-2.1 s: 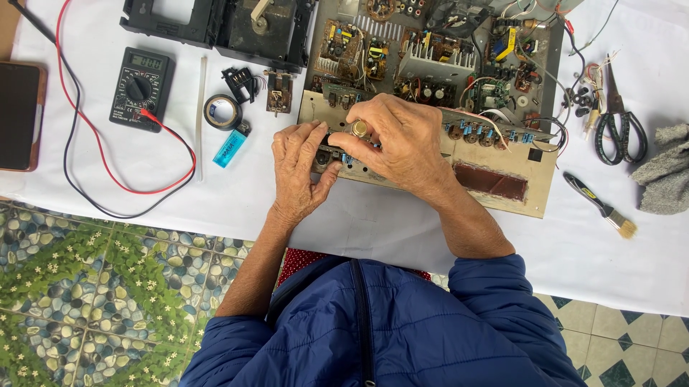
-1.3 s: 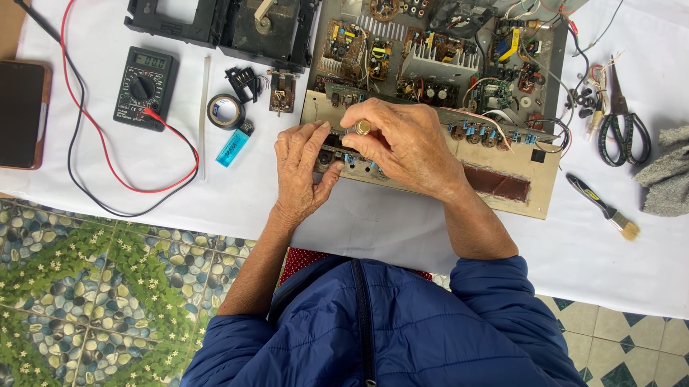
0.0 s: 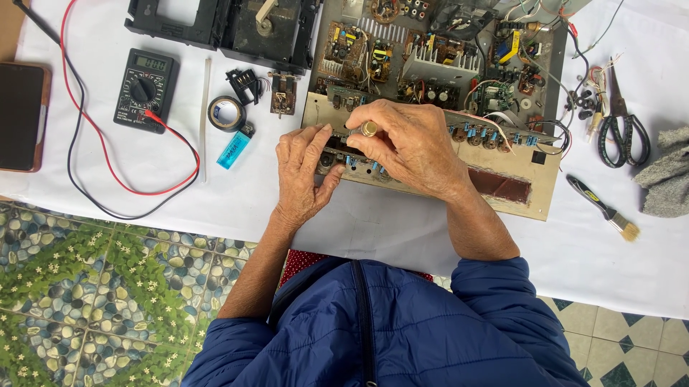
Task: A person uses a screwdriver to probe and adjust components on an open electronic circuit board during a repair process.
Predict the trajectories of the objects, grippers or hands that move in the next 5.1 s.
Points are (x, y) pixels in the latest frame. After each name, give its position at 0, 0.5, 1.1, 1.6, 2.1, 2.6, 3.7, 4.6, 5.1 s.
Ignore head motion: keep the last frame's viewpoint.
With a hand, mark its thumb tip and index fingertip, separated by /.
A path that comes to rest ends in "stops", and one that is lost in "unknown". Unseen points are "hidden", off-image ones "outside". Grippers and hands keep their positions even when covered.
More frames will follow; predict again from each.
clear tester screwdriver with brass cap: (364, 131) (362, 133) (375, 132) (370, 137) (393, 134) (382, 144) (399, 149) (392, 148) (382, 140)
left hand: (343, 163)/(332, 127) (343, 163)/(331, 127) (346, 168)/(332, 128) (352, 171)/(344, 133) (352, 169)/(344, 133) (352, 168)/(344, 130) (352, 169)/(344, 131) (351, 166)/(342, 131) (360, 156)/(343, 132)
right hand: (352, 132)/(348, 123) (351, 136)/(346, 125) (369, 135)/(364, 129) (360, 142)/(357, 135) (384, 140)/(379, 127) (373, 149)/(369, 137) (390, 147)/(388, 136) (378, 149)/(384, 134) (367, 143)/(372, 130)

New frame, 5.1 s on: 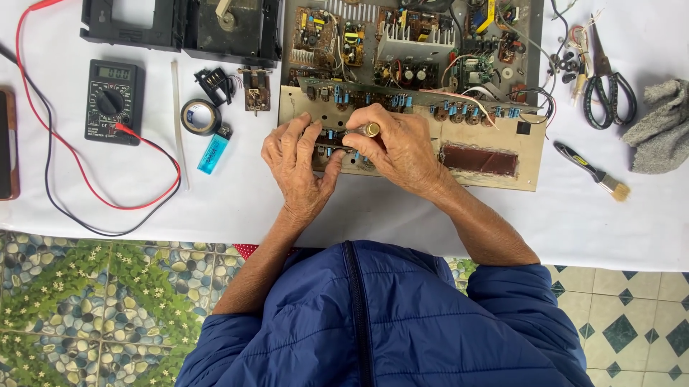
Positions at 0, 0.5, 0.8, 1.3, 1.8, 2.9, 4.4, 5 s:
clear tester screwdriver with brass cap: (361, 131) (370, 144) (382, 140) (385, 143) (387, 145) (377, 135) stops
right hand: (346, 135)/(349, 122) (356, 144)/(359, 131) (379, 138)/(375, 129) (383, 144)/(384, 134) (386, 144)/(386, 136) (372, 132)/(371, 124) (373, 126)/(371, 121) (369, 132)/(368, 126)

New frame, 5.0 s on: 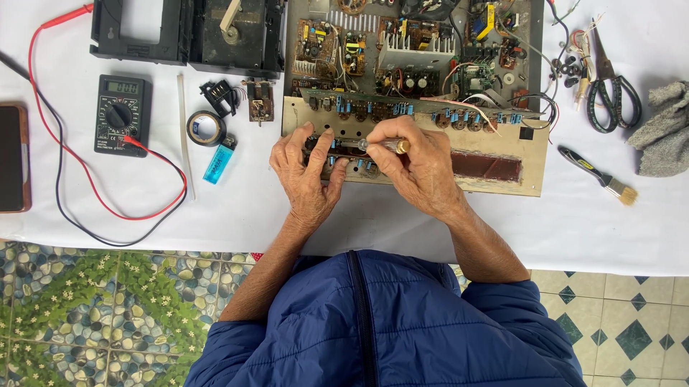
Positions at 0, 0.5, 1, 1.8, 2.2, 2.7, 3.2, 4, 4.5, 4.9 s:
clear tester screwdriver with brass cap: (377, 144) (376, 145) (391, 148) (424, 154) (432, 150) (405, 154) (373, 145) (379, 148) (378, 159) (376, 164)
left hand: (344, 156)/(332, 132) (344, 156)/(332, 132) (344, 158)/(332, 135) (343, 159)/(330, 134) (343, 159)/(331, 133) (347, 161)/(330, 132) (364, 162)/(339, 131) (359, 163)/(341, 131) (339, 156)/(336, 132) (344, 157)/(334, 133)
right hand: (371, 141)/(370, 135) (367, 139)/(367, 136) (389, 144)/(390, 136) (426, 150)/(433, 146) (483, 159)/(444, 145) (405, 160)/(407, 146) (368, 143)/(368, 128) (366, 148)/(368, 134) (365, 158)/(364, 146) (365, 162)/(364, 151)

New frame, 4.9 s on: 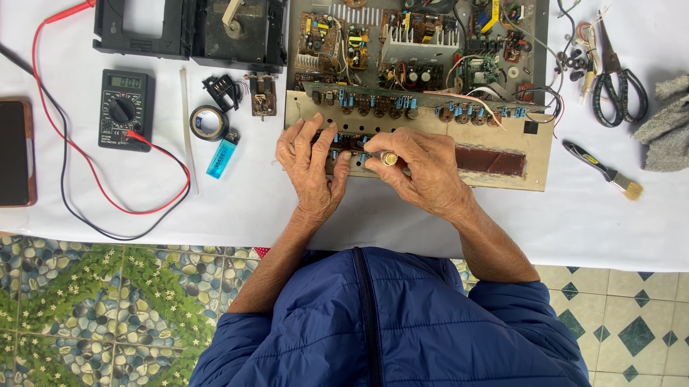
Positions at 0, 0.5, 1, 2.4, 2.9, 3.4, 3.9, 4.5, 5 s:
clear tester screwdriver with brass cap: (379, 157) (379, 154) (376, 151) (415, 142) (390, 137) (394, 130) (351, 125) (339, 117) (352, 114)
left hand: (346, 151)/(337, 126) (347, 149)/(338, 126) (347, 150)/(340, 125) (347, 151)/(353, 130) (345, 149)/(353, 128) (347, 148)/(353, 127) (349, 149)/(342, 127) stops
right hand: (367, 156)/(367, 144) (368, 154)/(367, 143) (367, 150)/(362, 139) (410, 139)/(413, 128) (381, 136)/(379, 124) (383, 129)/(378, 121) (340, 132)/(357, 126) (330, 131)/(346, 118) (345, 129)/(354, 116)

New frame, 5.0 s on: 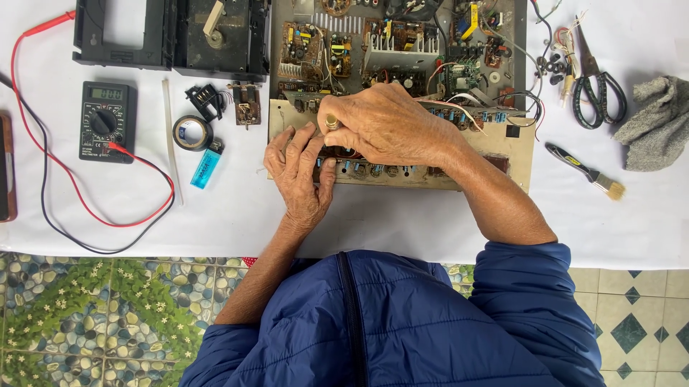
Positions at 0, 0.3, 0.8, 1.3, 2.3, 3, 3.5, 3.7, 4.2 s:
clear tester screwdriver with brass cap: (331, 125) (340, 125) (375, 143) (397, 175) (386, 181) stops
left hand: (331, 157)/(326, 136) (330, 158)/(326, 136) (331, 158)/(326, 135) (330, 161)/(335, 140) (347, 163)/(342, 152) stops
right hand: (323, 140)/(333, 127) (332, 139)/(339, 127) (360, 146)/(363, 133) (397, 184)/(399, 172) (393, 193)/(393, 183) (398, 193)/(395, 183) (395, 194)/(395, 186) (391, 191)/(391, 183) (388, 189)/(390, 182)

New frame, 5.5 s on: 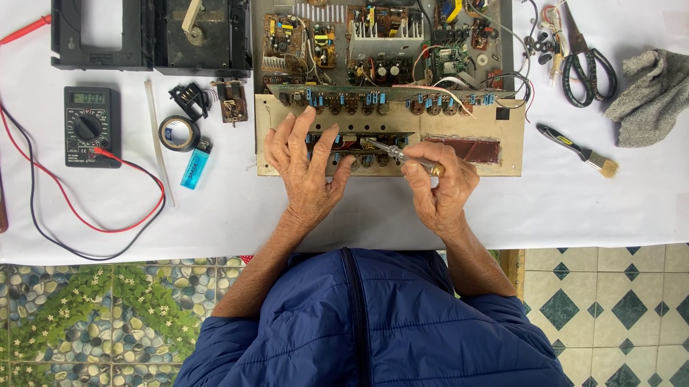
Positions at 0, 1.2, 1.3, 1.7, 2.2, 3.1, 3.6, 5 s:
clear tester screwdriver with brass cap: (405, 157) (393, 120) (407, 122) (423, 124) (414, 133) (413, 137) (432, 137) (449, 133)
right hand: (412, 158)/(410, 150) (378, 116)/(378, 116) (388, 117)/(390, 118) (406, 119)/(405, 120) (402, 129)/(404, 129) (400, 137)/(401, 133) (425, 130)/(424, 128) (447, 126)/(446, 123)

